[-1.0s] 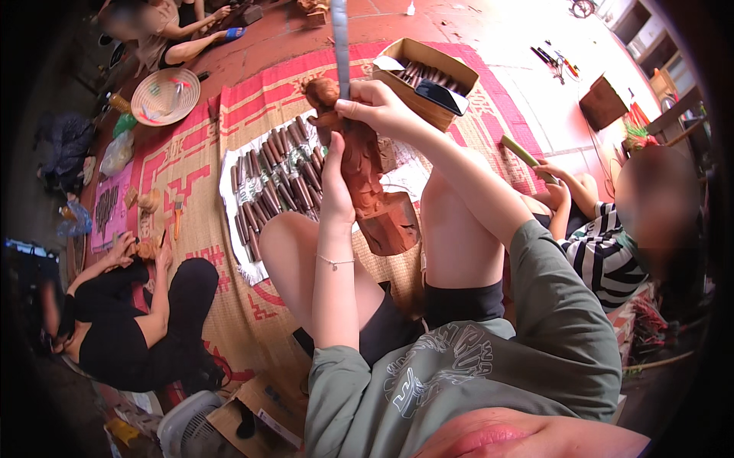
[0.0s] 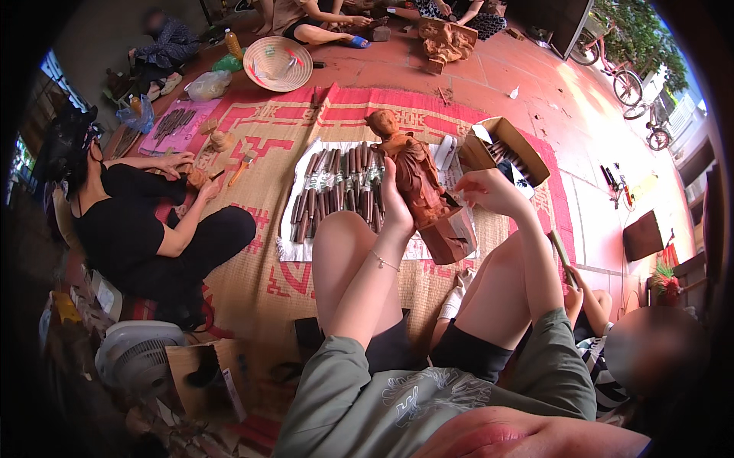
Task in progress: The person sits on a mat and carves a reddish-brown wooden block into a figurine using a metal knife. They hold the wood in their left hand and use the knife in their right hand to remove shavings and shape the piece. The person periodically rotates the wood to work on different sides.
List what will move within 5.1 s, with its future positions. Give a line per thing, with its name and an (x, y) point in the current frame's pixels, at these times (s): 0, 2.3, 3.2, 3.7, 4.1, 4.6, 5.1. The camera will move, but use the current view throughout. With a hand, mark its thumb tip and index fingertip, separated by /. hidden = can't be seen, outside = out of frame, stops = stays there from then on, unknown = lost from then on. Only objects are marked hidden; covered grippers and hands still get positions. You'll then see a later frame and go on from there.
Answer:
reddish-brown wooden figurine: (421, 187) (400, 187) (442, 218) (450, 225) (462, 247) (471, 264) (456, 269)
long flat metal carving knife: (456, 189) hidden (462, 225) (522, 196) (546, 183) (491, 177) (487, 184)
left hand: (382, 158)/(421, 154) (355, 158)/(391, 148) (411, 168)/(455, 169) (425, 174)/(463, 181) (436, 199)/(469, 209) (460, 226)/(479, 233) (447, 236)/(466, 242)

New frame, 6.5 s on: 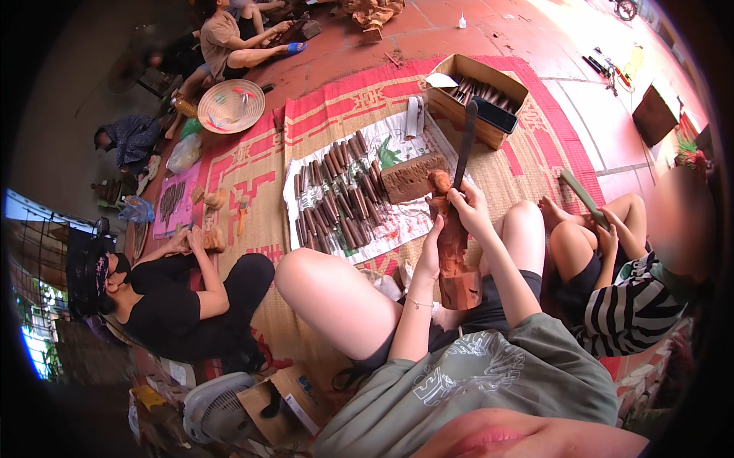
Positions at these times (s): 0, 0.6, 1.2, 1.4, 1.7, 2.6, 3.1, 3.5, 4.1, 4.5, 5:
reddish-brown wooden figurine: (452, 240) (440, 238) (440, 236) (444, 236) (442, 238) (406, 232) (408, 223) (405, 228) (419, 228) (427, 226) (431, 230)
long flat metal carving knife: (466, 147) (439, 139) (440, 139) (448, 135) (447, 137) hidden hidden (480, 190) (489, 171) (508, 177) (440, 143)
left hand: (438, 217)/(453, 211) (420, 216)/(440, 210) (424, 216)/(439, 205) (425, 216)/(443, 206) (424, 218)/(440, 207) (367, 237)/(387, 213) (408, 237)/(414, 209) (406, 230)/(423, 223) (428, 235)/(438, 228) (435, 235)/(438, 219) (445, 235)/(437, 217)
right hand: (450, 192)/(446, 189) (430, 186)/(430, 190) (436, 188)/(436, 194) (437, 187)/(438, 192) (436, 188)/(438, 195) (471, 208)/(466, 216) (482, 210)/(478, 220) (480, 208)/(471, 218) (463, 205)/(457, 206) (476, 207)/(472, 207) (433, 195)/(430, 186)

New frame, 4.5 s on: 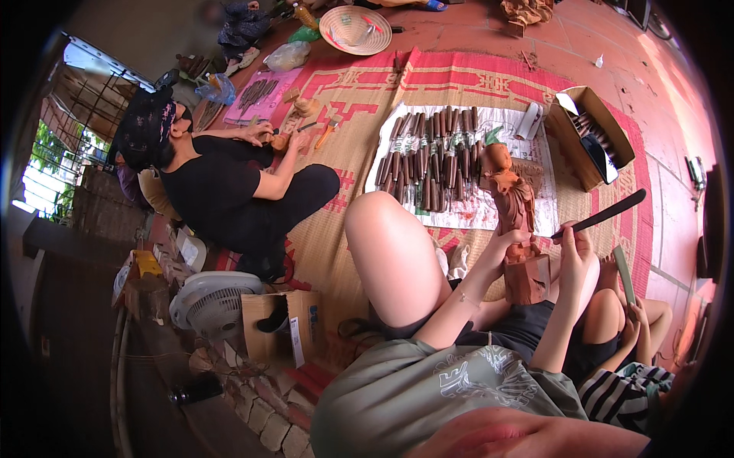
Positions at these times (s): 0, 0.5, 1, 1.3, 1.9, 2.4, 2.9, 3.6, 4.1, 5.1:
reddish-brown wooden figurine: (516, 220) (516, 226) (523, 227) (529, 229) (528, 234) (530, 238) stops
long flat metal carving knife: (602, 215) (564, 153) (554, 127) (558, 139) (562, 141) (578, 144) (583, 151) (578, 150) (579, 154) (574, 160)
left hand: (521, 232)/(525, 219) (527, 237)/(524, 217) (528, 241)/(531, 234) (533, 243)/(536, 239) (530, 250)/(534, 245) (532, 254)/(536, 244) (535, 257)/(540, 242) (532, 257)/(536, 239) stops
right hand: (566, 226)/(562, 224) (540, 195)/(538, 185) (537, 171)/(534, 173) (542, 182)/(539, 178) (545, 182)/(540, 184) (551, 183)/(545, 186) (556, 189)/(549, 193) (552, 187)/(546, 194) (553, 190)/(543, 196) (559, 190)/(549, 197)

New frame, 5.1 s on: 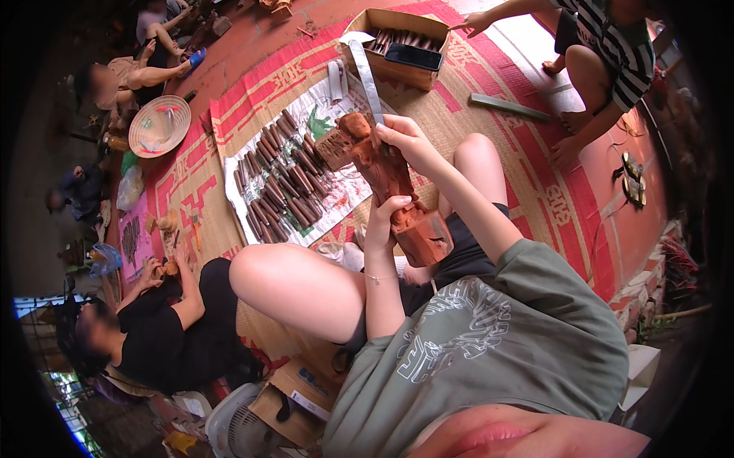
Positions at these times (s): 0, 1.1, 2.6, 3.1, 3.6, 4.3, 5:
long flat metal carving knife: (369, 89) (359, 89) (379, 82) (371, 81) (361, 86) (376, 73) (366, 77)
right hand: (375, 128)/(374, 140) (368, 142)/(366, 144) (375, 134)/(374, 144) stops

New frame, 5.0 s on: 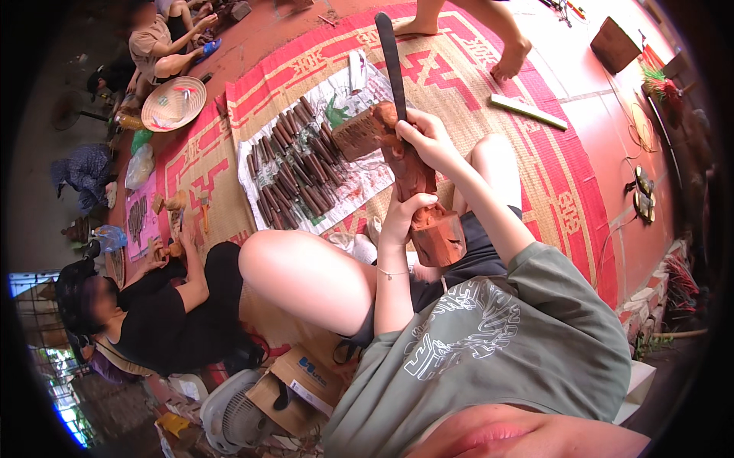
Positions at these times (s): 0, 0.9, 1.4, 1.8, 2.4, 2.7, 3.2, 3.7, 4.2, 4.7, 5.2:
long flat metal carving knife: (393, 70) (392, 71) (411, 73) (405, 74) (408, 69) (403, 69) (414, 69) (405, 69) (384, 71) (410, 68) (419, 68)
left hand: (429, 198)/(425, 176) (428, 196)/(428, 179) (428, 198)/(426, 179) (426, 197)/(424, 176) (428, 196)/(424, 173) (428, 195)/(425, 175) (435, 200)/(426, 170) (435, 204)/(423, 173) (428, 206)/(417, 175) (429, 205)/(417, 176) (427, 201)/(411, 168)

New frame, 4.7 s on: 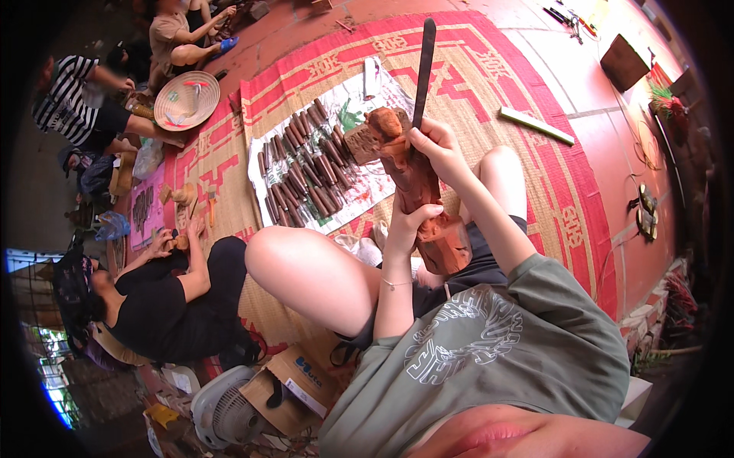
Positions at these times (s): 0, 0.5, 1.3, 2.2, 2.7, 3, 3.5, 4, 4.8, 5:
reddish-brown wooden figurine: (420, 190) (419, 188) (383, 192) (390, 195) (401, 196) (402, 198) stops
long flat metal carving knife: (424, 76) (434, 76) (461, 105) (343, 112) (354, 99) (360, 97) (361, 95) (371, 94) stops
left hand: (436, 208)/(426, 181) (434, 204)/(420, 172) (375, 189)/(387, 171) (399, 193)/(397, 184) (411, 196)/(409, 190) (412, 200)/(413, 193) (415, 200)/(416, 192) stops
right hand: (407, 131)/(401, 138) (415, 124)/(409, 129) (445, 132)/(438, 137) (361, 162)/(353, 152) (371, 153)/(371, 154) (370, 147)/(376, 147) (375, 148)/(383, 149) (382, 145)/(387, 148) stops

